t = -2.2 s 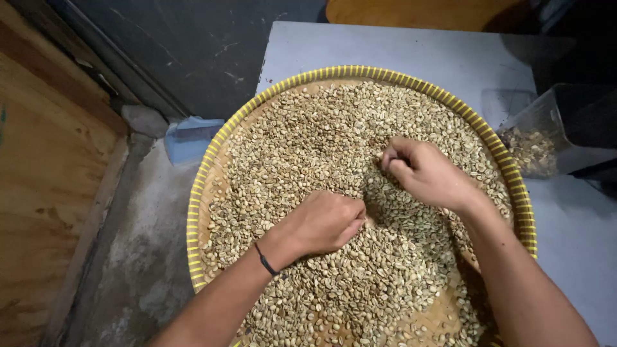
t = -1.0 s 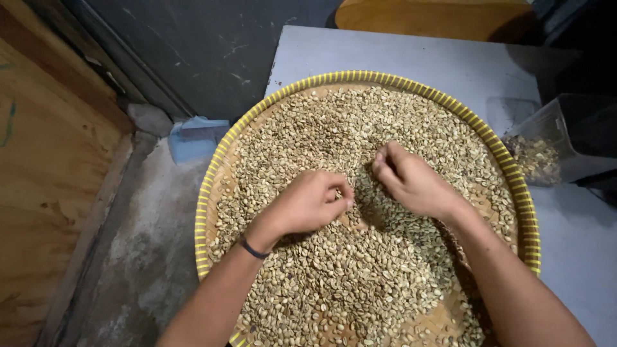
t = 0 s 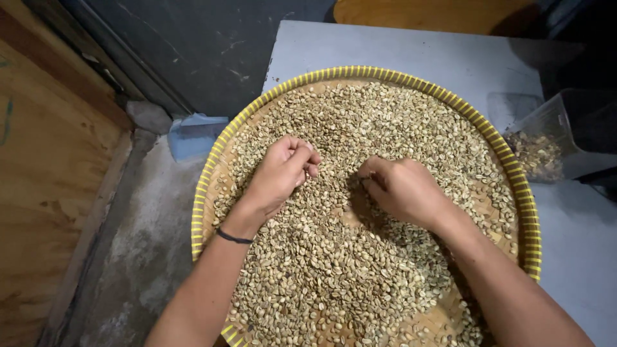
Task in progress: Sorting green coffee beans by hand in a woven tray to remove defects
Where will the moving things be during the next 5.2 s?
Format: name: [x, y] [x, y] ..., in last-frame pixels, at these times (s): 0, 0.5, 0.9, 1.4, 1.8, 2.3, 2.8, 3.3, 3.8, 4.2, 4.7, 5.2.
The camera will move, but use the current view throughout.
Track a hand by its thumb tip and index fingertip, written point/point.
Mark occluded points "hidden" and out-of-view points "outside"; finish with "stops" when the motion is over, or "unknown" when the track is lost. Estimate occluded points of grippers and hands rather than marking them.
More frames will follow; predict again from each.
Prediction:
left hand: [310, 148]/[311, 149] [310, 162]/[316, 160] [322, 193]/[320, 189] [310, 171]/[308, 173] [307, 182]/[312, 183] [300, 194]/[309, 191] [301, 161]/[302, 169] [312, 177]/[319, 181] [335, 221]/[336, 217] [327, 210]/[324, 211] [331, 193]/[340, 188] [346, 196]/[347, 195]
right hand: [369, 193]/[364, 181] [378, 184]/[374, 181] [334, 215]/[330, 212] [341, 199]/[334, 193] [378, 183]/[372, 176] [349, 195]/[338, 190] [328, 208]/[323, 206] [355, 188]/[354, 186] [376, 181]/[366, 193] [358, 210]/[350, 204] [372, 191]/[368, 195] [383, 174]/[377, 186]

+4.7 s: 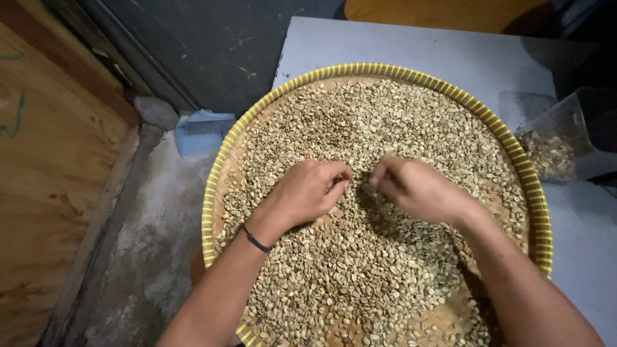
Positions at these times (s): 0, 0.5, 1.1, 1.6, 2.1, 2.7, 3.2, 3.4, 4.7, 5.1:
left hand: [340, 188]/[348, 182] [354, 191]/[355, 190] [330, 159]/[342, 170] [357, 195]/[364, 193] [352, 173]/[351, 181] [349, 174]/[353, 179] [352, 187]/[351, 189] [349, 178]/[348, 179] [360, 181]/[361, 183] [347, 149]/[352, 157]
right hand: [381, 186]/[377, 190] [393, 169]/[386, 181] [384, 190]/[376, 188] [403, 156]/[396, 168] [385, 193]/[379, 197] [403, 170]/[400, 168] [393, 171]/[385, 172] [383, 182]/[382, 176] [386, 187]/[378, 180] [386, 187]/[377, 186]

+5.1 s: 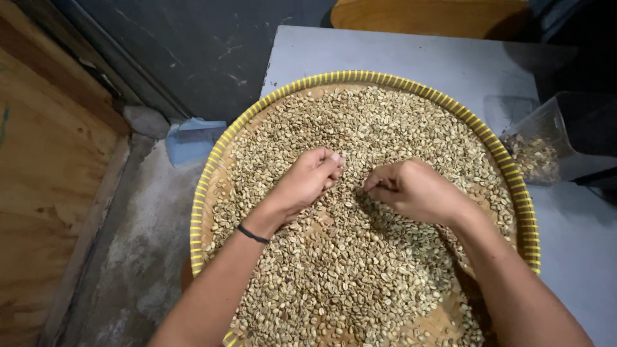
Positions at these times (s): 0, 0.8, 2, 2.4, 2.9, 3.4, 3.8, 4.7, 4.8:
handful of defective coffee beans: hidden hidden [318, 173] [340, 192] [341, 218] [371, 246] [394, 268] hidden hidden
left hand: [336, 158]/[342, 166] [349, 202]/[356, 200] [324, 149]/[328, 161] [329, 154]/[355, 167] [334, 189]/[350, 192] [401, 217]/[394, 182] [363, 222]/[355, 189] [347, 280]/[330, 239] [358, 269]/[337, 231]
right hand: [375, 195]/[366, 194] [392, 173]/[384, 193] [355, 217]/[350, 209] [361, 186]/[358, 193] [354, 216]/[345, 207] [397, 187]/[366, 187] [378, 238]/[376, 248] [427, 149]/[426, 141] [421, 177]/[413, 160]

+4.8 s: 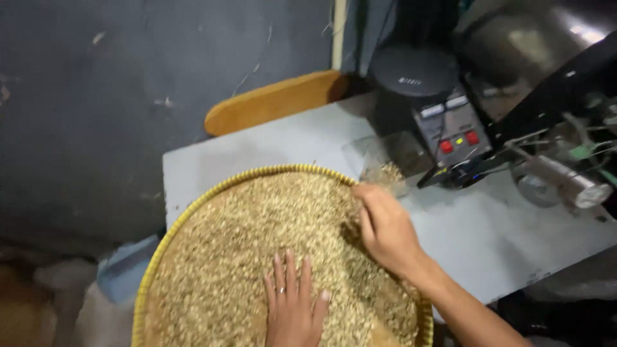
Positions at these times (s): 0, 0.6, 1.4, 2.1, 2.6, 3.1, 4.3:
left hand: [328, 290]/[306, 257] [315, 261]/[293, 222] [329, 257]/[322, 219] [333, 211]/[339, 207] [338, 215]/[338, 213] [307, 196]/[327, 185] [318, 223]/[320, 221]
right hand: [362, 207]/[353, 193] [303, 263]/[316, 212] [361, 278]/[343, 278] [354, 214]/[353, 211] [367, 225]/[366, 223] [353, 255]/[347, 258] [346, 222]/[347, 223]

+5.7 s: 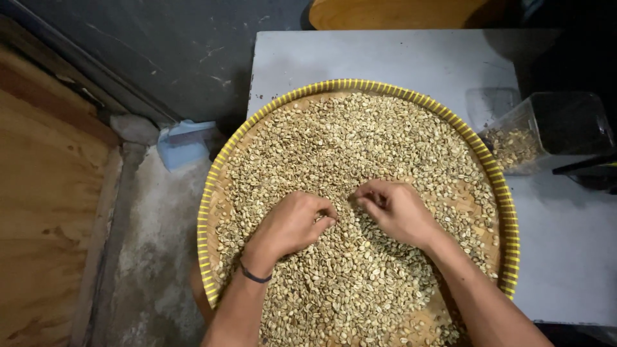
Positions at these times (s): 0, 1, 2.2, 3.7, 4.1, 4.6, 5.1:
left hand: [326, 224]/[333, 226] [331, 214]/[332, 218] [343, 203]/[343, 205] [337, 201]/[343, 194] [340, 195]/[337, 195] [328, 187]/[333, 195] [332, 212]/[330, 215]
right hand: [360, 204]/[353, 203] [364, 211]/[355, 202] [372, 211]/[363, 208] [365, 188]/[365, 190] [374, 209]/[365, 211] [367, 213]/[364, 209] [358, 213]/[349, 206]

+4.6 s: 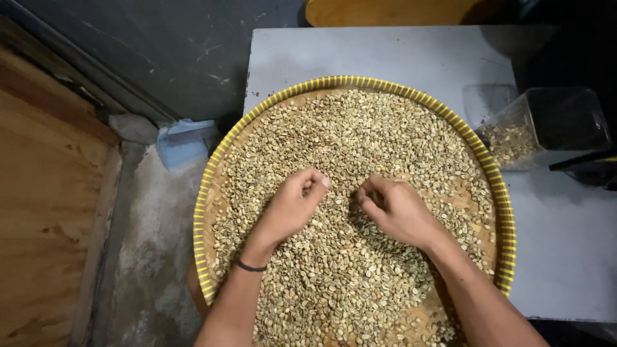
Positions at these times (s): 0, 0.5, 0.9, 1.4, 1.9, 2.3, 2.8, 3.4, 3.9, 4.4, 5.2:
left hand: [324, 183]/[329, 192] [328, 209]/[327, 212] [334, 206]/[327, 209] [307, 174]/[321, 179] [324, 210]/[332, 202] [327, 203]/[328, 205] [319, 200]/[328, 199] [338, 208]/[340, 208] [336, 216]/[333, 216] [324, 222]/[329, 215] [329, 219]/[331, 216]
right hand: [363, 209]/[361, 205] [354, 209]/[345, 202] [358, 209]/[354, 208] [363, 186]/[355, 187] [364, 202]/[357, 198] [357, 208]/[345, 202] [345, 216]/[342, 213] [388, 186]/[375, 191] [362, 201]/[356, 199] [372, 199]/[367, 199] [368, 224]/[360, 223]

